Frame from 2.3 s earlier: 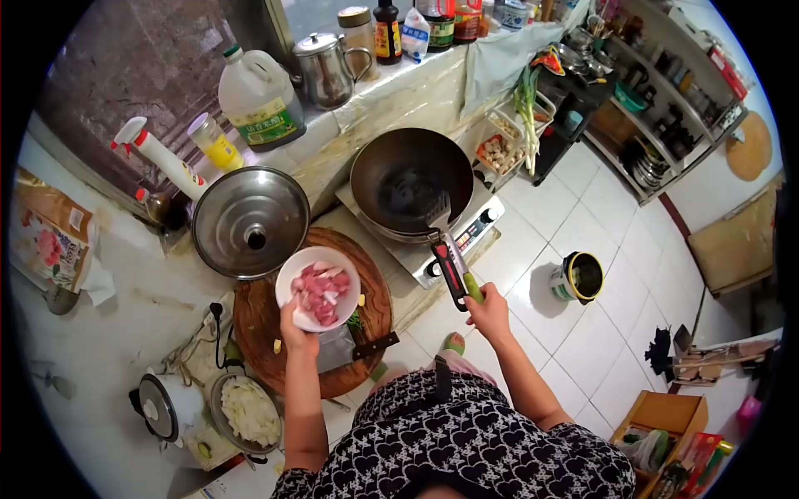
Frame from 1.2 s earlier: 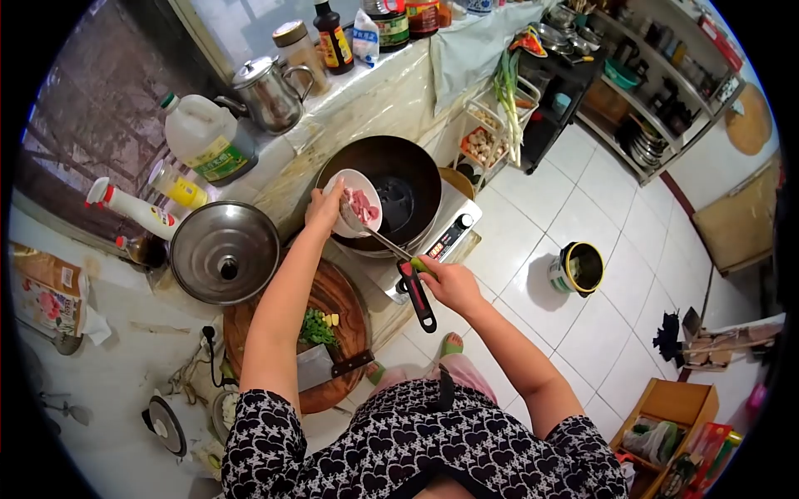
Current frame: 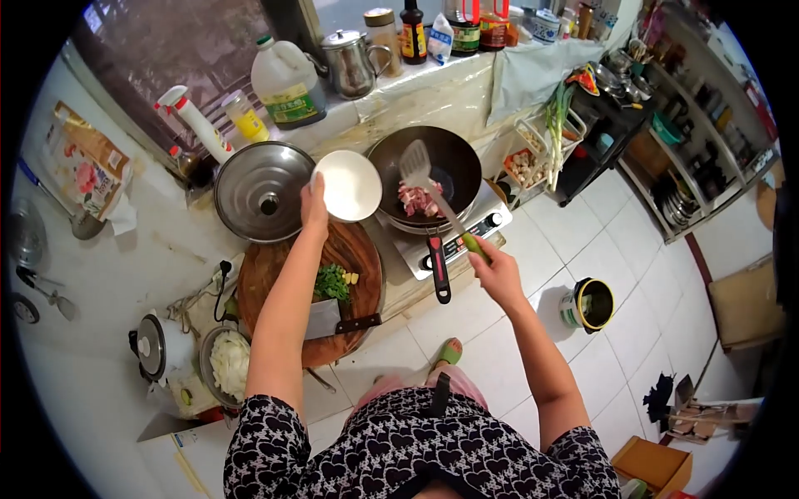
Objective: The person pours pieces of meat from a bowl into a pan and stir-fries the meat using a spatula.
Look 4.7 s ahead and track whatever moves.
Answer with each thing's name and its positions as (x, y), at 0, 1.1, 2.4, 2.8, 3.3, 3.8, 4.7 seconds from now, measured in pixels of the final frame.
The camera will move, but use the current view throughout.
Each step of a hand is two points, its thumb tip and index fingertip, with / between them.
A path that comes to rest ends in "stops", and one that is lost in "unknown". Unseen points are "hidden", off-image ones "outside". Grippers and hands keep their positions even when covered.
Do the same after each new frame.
white bowl: (346, 186) (260, 284) stops
metal spatula with green handle: (446, 208) (450, 229) (460, 214) (468, 224) (436, 181) (471, 206) (438, 217)
left hand: (320, 173)/(318, 181) (257, 332)/(260, 330) (443, 289)/(451, 294) (444, 290)/(451, 296) (444, 291)/(452, 296) (444, 293)/(451, 297) (437, 310)/(434, 299)
right hand: (469, 259)/(472, 240) (467, 251)/(469, 239) (476, 230)/(475, 226) (492, 237)/(490, 230) (445, 193)/(446, 187) (497, 221)/(495, 213) (455, 229)/(453, 219)

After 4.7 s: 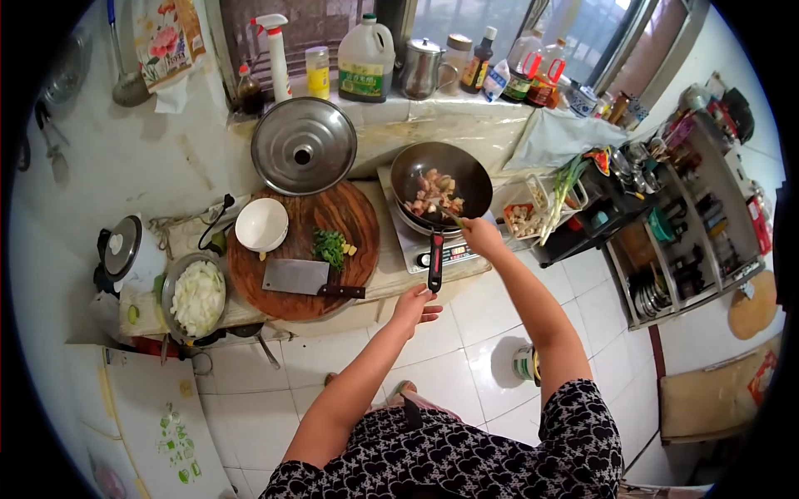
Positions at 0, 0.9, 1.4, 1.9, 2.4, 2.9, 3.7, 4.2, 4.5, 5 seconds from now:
metal spatula with green handle: (452, 216) (462, 187) (504, 207) (472, 189) (462, 203) (476, 201) (496, 222) (450, 188) (465, 217) (456, 201)
left hand: (430, 291)/(426, 285) (417, 298)/(411, 290) (438, 259)/(441, 264) stops
right hand: (464, 230)/(464, 222) (465, 201)/(471, 197) (521, 226)/(518, 216) (484, 203)/(485, 197) (474, 228)/(473, 218) (487, 218)/(488, 212) (517, 235)/(513, 225) (458, 200)/(462, 194) (480, 233)/(479, 222) (467, 212)/(467, 204)

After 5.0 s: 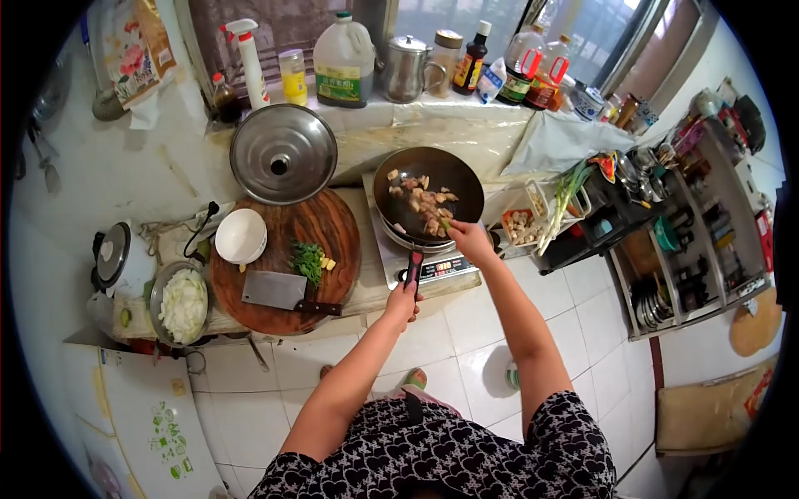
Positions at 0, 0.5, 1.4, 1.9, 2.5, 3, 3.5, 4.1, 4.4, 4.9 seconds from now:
metal spatula with green handle: (438, 217) (449, 224) (455, 238) (456, 228) (446, 237) stops
right hand: (449, 230)/(450, 220) (468, 243)/(466, 231) (469, 261)/(470, 249) (462, 250)/(465, 240) (448, 272)/(453, 256) stops

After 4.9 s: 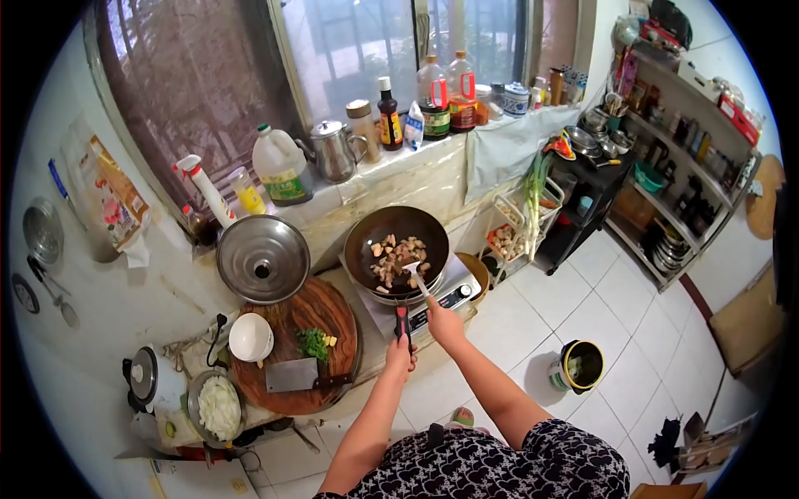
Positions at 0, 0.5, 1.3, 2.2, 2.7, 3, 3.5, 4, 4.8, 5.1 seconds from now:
metal spatula with green handle: (421, 283) (420, 283) (419, 283) (421, 281) (427, 270) (408, 238) (428, 266) (387, 255) (420, 267) (412, 239)
right hand: (430, 312)/(431, 298) (430, 313)/(432, 299) (432, 314)/(431, 300) (435, 307)/(435, 294) (442, 288)/(442, 280) (420, 255)/(423, 246) (454, 280)/(450, 271) (391, 266)/(396, 256) (439, 283)/(439, 273) (426, 251)/(428, 245)

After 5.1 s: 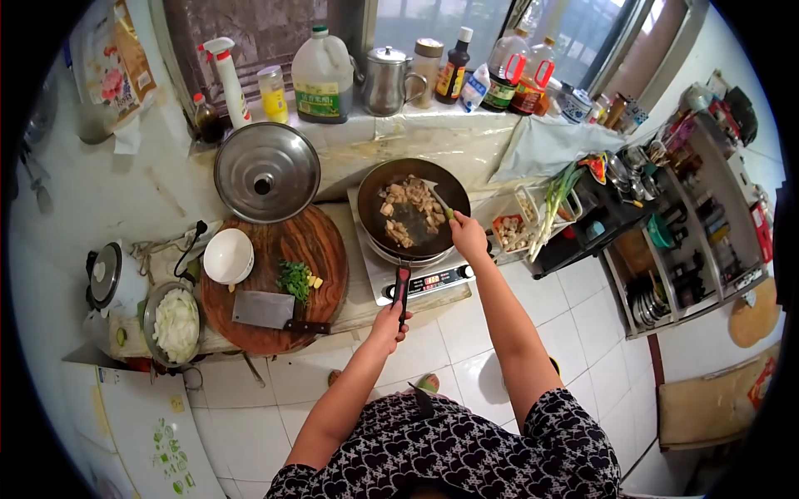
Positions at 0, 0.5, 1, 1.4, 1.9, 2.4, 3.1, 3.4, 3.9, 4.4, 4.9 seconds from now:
metal spatula with green handle: (442, 203) (475, 240) (444, 205) (464, 240) (435, 246) stops
right hand: (453, 221)/(456, 215) (503, 261)/(501, 251) (456, 227)/(460, 218) (488, 266)/(487, 254) (445, 274)/(445, 259) (444, 286)/(449, 269) stops

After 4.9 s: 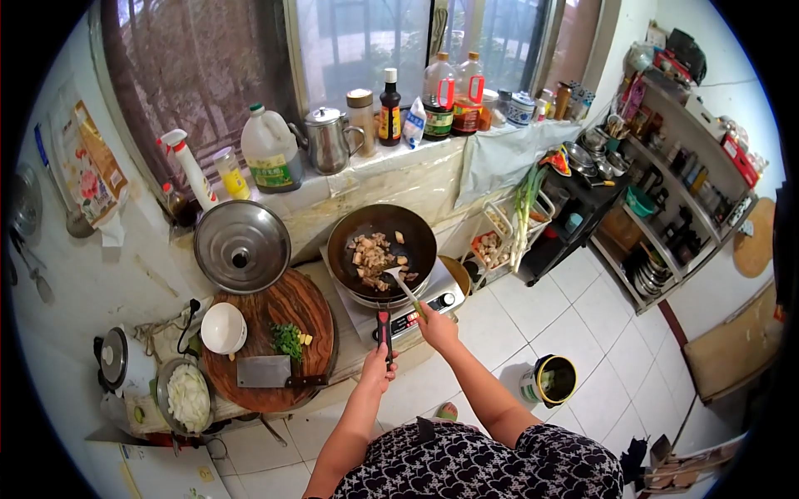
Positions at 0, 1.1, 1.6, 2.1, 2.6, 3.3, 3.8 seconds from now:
metal spatula with green handle: (406, 288) (442, 297) (386, 244) (414, 275) (411, 249) (436, 283) (381, 254)
right hand: (418, 319)/(422, 304) (459, 311)/(457, 300) (400, 263)/(401, 254) (438, 289)/(436, 280) (425, 264)/(428, 256) (462, 296)/(460, 288) (395, 268)/(396, 264)

